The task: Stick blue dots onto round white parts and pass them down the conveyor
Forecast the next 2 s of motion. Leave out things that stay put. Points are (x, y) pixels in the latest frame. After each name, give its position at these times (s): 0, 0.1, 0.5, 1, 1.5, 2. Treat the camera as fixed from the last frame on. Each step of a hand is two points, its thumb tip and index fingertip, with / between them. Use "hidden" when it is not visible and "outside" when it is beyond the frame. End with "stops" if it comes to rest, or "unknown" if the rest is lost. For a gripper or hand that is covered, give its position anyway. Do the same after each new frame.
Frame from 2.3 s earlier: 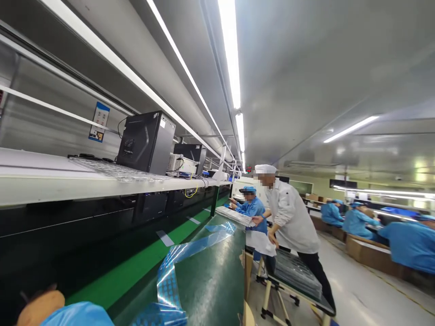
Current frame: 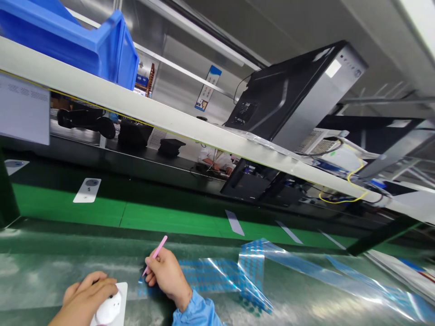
pink tweezers: (156, 254) (158, 254) (137, 265) stops
right hand: (141, 256)/(149, 262) (141, 257)/(149, 262) (124, 280)/(124, 282) stops

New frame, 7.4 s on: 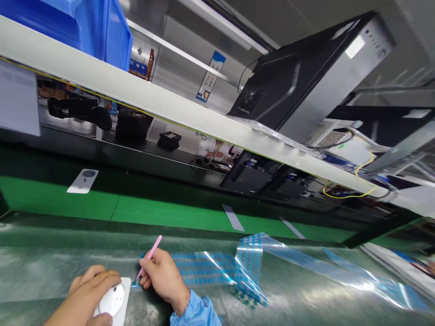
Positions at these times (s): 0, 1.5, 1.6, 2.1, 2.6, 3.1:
pink tweezers: (150, 256) (138, 264) stops
white cover with round part: (114, 304) (112, 312) stops
blue dot sticker: (134, 284) (119, 299) stops
left hand: (97, 323)/(123, 287) (99, 324)/(118, 298) (99, 324)/(118, 299) (101, 324)/(119, 303) (103, 323)/(117, 313) (104, 322)/(116, 311)
right hand: (134, 258)/(142, 265) (128, 274)/(127, 281) stops

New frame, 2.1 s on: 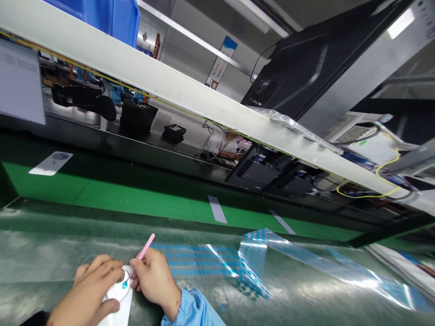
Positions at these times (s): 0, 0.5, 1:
left hand: (108, 307)/(124, 288) (110, 305)/(123, 297) (110, 304)/(122, 295)

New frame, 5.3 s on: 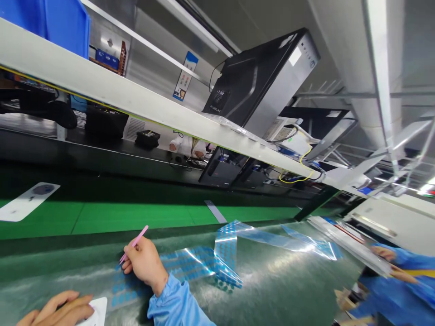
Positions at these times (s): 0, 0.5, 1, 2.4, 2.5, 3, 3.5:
pink tweezers: (134, 244) (134, 243) (122, 283) stops
blue dot sticker: hidden (119, 266) outside stops
right hand: (125, 250)/(124, 253) (124, 245)/(125, 251) (96, 288)/(109, 297) (106, 296)/(105, 301) stops

